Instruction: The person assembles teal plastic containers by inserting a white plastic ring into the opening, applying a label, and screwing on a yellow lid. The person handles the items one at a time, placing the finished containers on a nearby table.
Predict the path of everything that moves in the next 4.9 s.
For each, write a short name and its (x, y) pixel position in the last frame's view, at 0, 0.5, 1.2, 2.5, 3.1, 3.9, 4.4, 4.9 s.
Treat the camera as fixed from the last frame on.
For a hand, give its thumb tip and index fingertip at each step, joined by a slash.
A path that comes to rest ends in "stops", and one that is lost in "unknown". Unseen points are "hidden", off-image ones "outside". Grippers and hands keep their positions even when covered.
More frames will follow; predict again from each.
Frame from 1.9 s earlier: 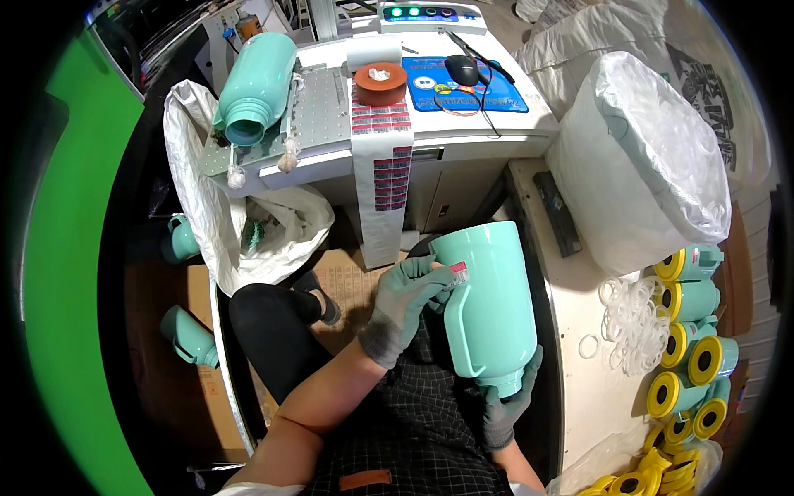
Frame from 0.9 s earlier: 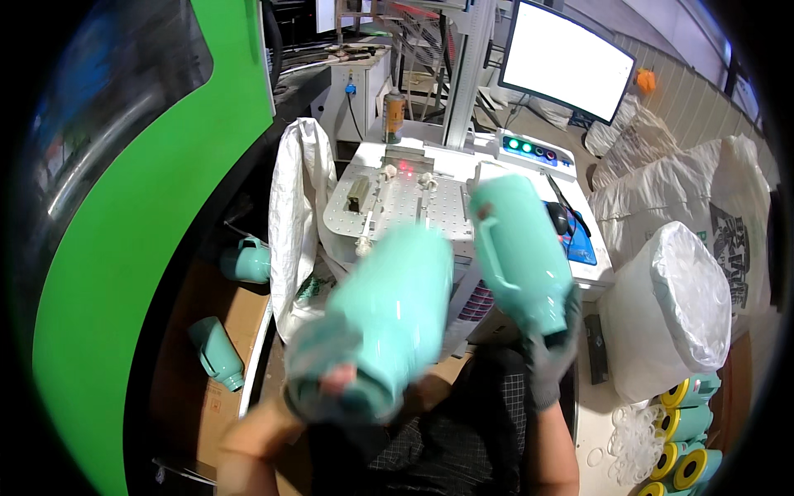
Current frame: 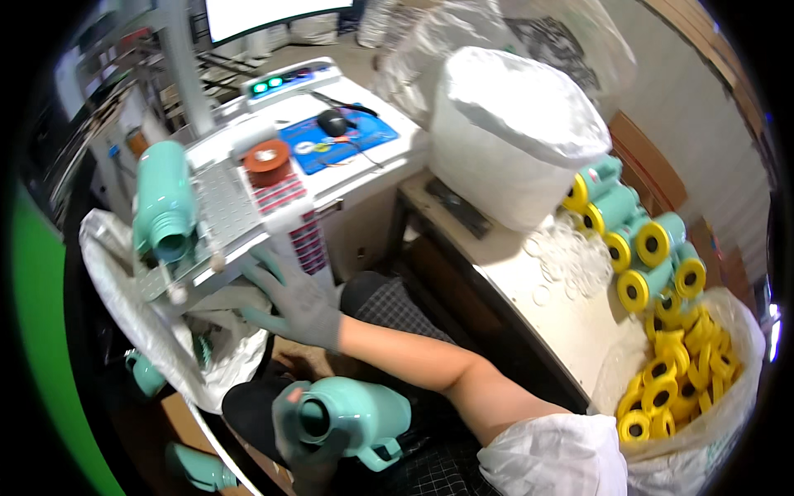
teal plastic container with handle: (354, 417) (357, 410) (395, 399) (388, 394) (392, 399) (365, 379) (379, 383) (428, 377)
yellow round lid: hidden hidden (649, 339) (402, 357) (513, 308) (451, 306) (446, 340) (453, 313)
yellow round lid: hidden hidden hidden (415, 340) (524, 299) (629, 356) stops
left hand: (345, 427)/(298, 391) (317, 404)/(282, 346) (369, 378)/(345, 334) (419, 398)/(380, 344) (408, 409)/(387, 353) (276, 411)/(282, 392) (312, 405)/(308, 397) (383, 437)/(346, 410)
right hand: (253, 312)/(249, 261) (551, 315)/(561, 305) (642, 347)/(650, 333) (432, 381)/(419, 339) (521, 310)/(528, 287) (467, 320)/(467, 293) (449, 373)/(456, 333) (476, 330)/(455, 331)

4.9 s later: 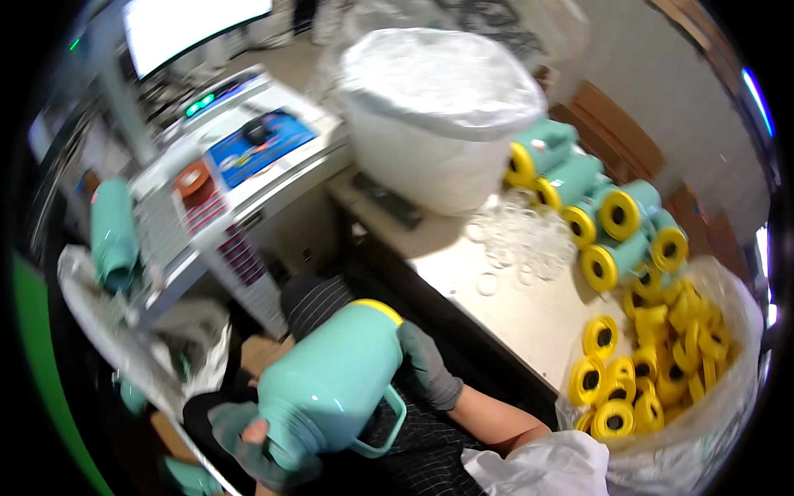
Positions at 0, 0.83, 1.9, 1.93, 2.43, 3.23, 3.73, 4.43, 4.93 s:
teal plastic container with handle: (131, 396) (131, 396) (131, 416) (131, 420) (126, 447) (277, 420) (232, 431) (250, 424) (256, 381)
small teal plastic sprue: hidden hidden hidden hidden (186, 437) (390, 396) (360, 410) (324, 301) hidden
left hand: (294, 440)/(253, 414) (309, 416)/(265, 396) (153, 410)/(136, 403) (151, 421)/(133, 416) (209, 447)/(178, 439) (395, 414)/(364, 346) (358, 434)/(310, 374) (351, 413)/(316, 363) (330, 414)/(297, 376)
right hand: (403, 326)/(383, 328) (413, 283)/(395, 281) (315, 348)/(304, 338) (313, 349)/(303, 339) (261, 389)/(241, 344) (402, 406)/(389, 394) (352, 420)/(345, 412) (292, 294)/(293, 279) (307, 340)/(306, 330)

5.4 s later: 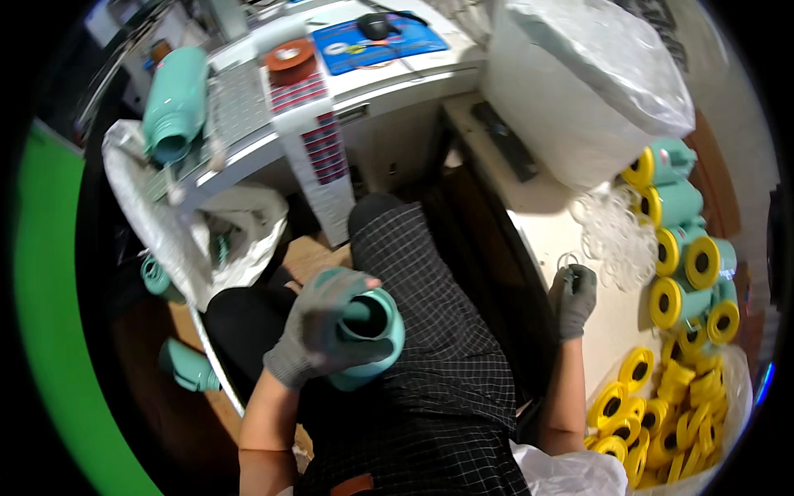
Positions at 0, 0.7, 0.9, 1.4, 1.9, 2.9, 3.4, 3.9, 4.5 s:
teal plastic container with handle: (362, 332) (342, 337) (346, 336) (353, 340) (342, 353) (435, 296) (448, 235) (440, 233) (428, 252)
white plastic ring: (568, 264) (344, 326) (346, 332) (359, 336) hidden hidden hidden hidden hidden
small red and white label: hidden hidden hidden hidden hidden hidden hidden (301, 140) (382, 229)
long paper strip of red labels: (316, 151) (316, 151) (316, 151) (316, 151) (316, 151) (316, 151) (314, 146) (310, 145) (303, 168)
left hand: (384, 343)/(376, 282) (377, 356)/(354, 335) (377, 360)/(352, 339) (379, 361)/(356, 341) (346, 317)/(340, 304) (348, 244)/(315, 203) (312, 165)/(294, 144) (307, 149)/(298, 138) (364, 231)/(374, 237)
right hand: (568, 269)/(570, 267) (376, 352)/(369, 324) (385, 381)/(374, 345) (377, 380)/(373, 347) (363, 363)/(367, 344) (532, 300)/(504, 289) (480, 316)/(516, 261) (463, 320)/(510, 261) (443, 337)/(498, 272)

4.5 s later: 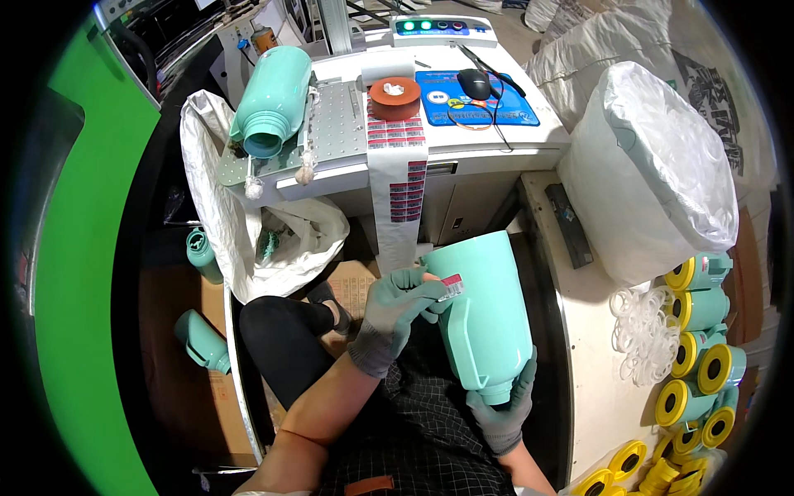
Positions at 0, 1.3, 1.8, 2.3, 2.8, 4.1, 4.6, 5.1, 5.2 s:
teal plastic container with handle: (273, 99) (246, 341) (337, 375) (357, 377) (376, 373) (394, 354) (406, 355) (694, 336) hidden
teal plastic container with handle: (481, 316) (325, 114) (278, 92) (276, 98) stops
yellow round lid: (627, 459) (627, 459) (627, 459) (627, 459) (627, 458) (476, 343) (503, 328) (642, 364) (750, 332)
small red and white label: hidden hidden hidden hidden hidden (409, 336) (461, 362) hidden hidden
left hand: (436, 284)/(442, 291) (294, 381)/(223, 307) (365, 383)/(339, 321) (330, 374)/(324, 316) (346, 353)/(348, 307) (321, 346)/(337, 337) (301, 355)/(307, 342) (426, 403)/(419, 348) (435, 402)/(440, 357)
right hand: (469, 394)/(537, 349) (355, 189)/(356, 111) (275, 140)/(255, 115) (472, 308)/(493, 277) (616, 444)/(625, 441) (465, 380)/(485, 328) (509, 347)/(492, 326) (663, 369)/(663, 345) (732, 364)/(732, 342)

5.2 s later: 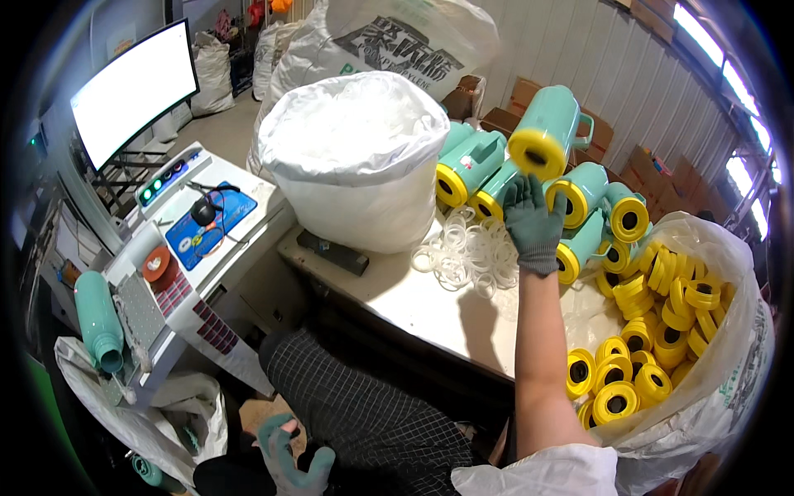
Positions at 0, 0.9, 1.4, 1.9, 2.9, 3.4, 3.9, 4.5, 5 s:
teal plastic container with handle: outside outside outside (289, 454) (290, 457) (278, 478) (275, 467) (301, 451) (297, 446)
white plastic ring: hidden hidden hidden hidden hidden hidden hidden (424, 269) (322, 362)
small teal plastic sprue: hidden hidden hidden (320, 439) (323, 442) (204, 396) hidden hidden hidden
left hand: (324, 449)/(288, 419) outside outside (337, 457)/(285, 433) (328, 458)/(283, 408) (311, 484)/(257, 452) (280, 480)/(242, 442) (318, 454)/(285, 419) (320, 453)/(266, 412)
right hand: (558, 187)/(537, 177) (322, 434)/(318, 434) (263, 471)/(245, 445) (342, 418)/(336, 415) (319, 446)/(309, 437) (208, 406)/(184, 374) (314, 385)/(315, 383) (416, 272)/(419, 266) (331, 343)/(323, 336)

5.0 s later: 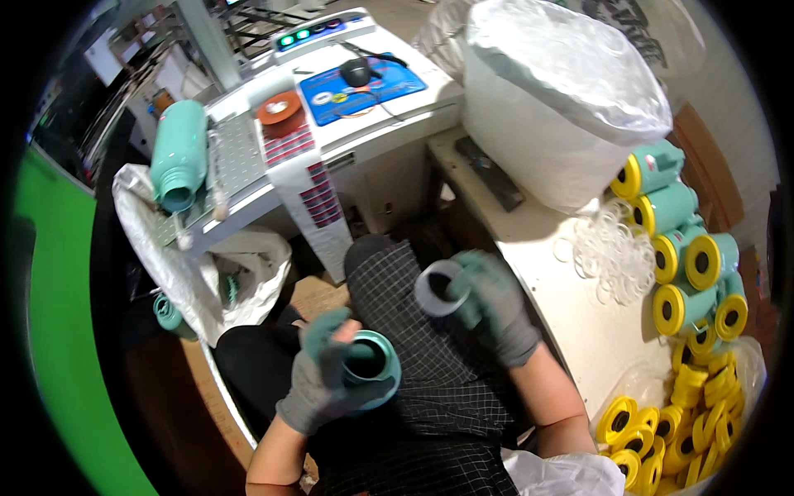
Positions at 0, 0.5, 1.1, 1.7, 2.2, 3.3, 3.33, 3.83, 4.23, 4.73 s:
teal plastic container with handle: (366, 368) (338, 375) (338, 375) (356, 380) (446, 308) (424, 285) (425, 287) (428, 287) (427, 288) (422, 293)
white plastic ring: (442, 288) (347, 354) hidden hidden hidden hidden hidden hidden hidden hidden
small red and white label: hidden hidden hidden hidden hidden (310, 202) (310, 202) (312, 199) (356, 262) (373, 271)
left hand: (385, 384)/(359, 322) (365, 395)/(339, 374) (325, 375)/(323, 352) (364, 351)/(355, 324) (317, 269)/(298, 240) (315, 220)/(303, 207) (315, 219)/(301, 204) (312, 208)/(305, 197) (339, 267)/(342, 265) (359, 273)/(356, 276)
right hand: (465, 273)/(456, 260) (355, 399)/(349, 366) (346, 403)/(347, 384) (372, 396)/(387, 380) (519, 324)/(487, 327) (447, 363)/(490, 304) (448, 363)/(491, 304) (448, 362)/(492, 306) (446, 365)/(489, 307) (440, 369)/(478, 317)

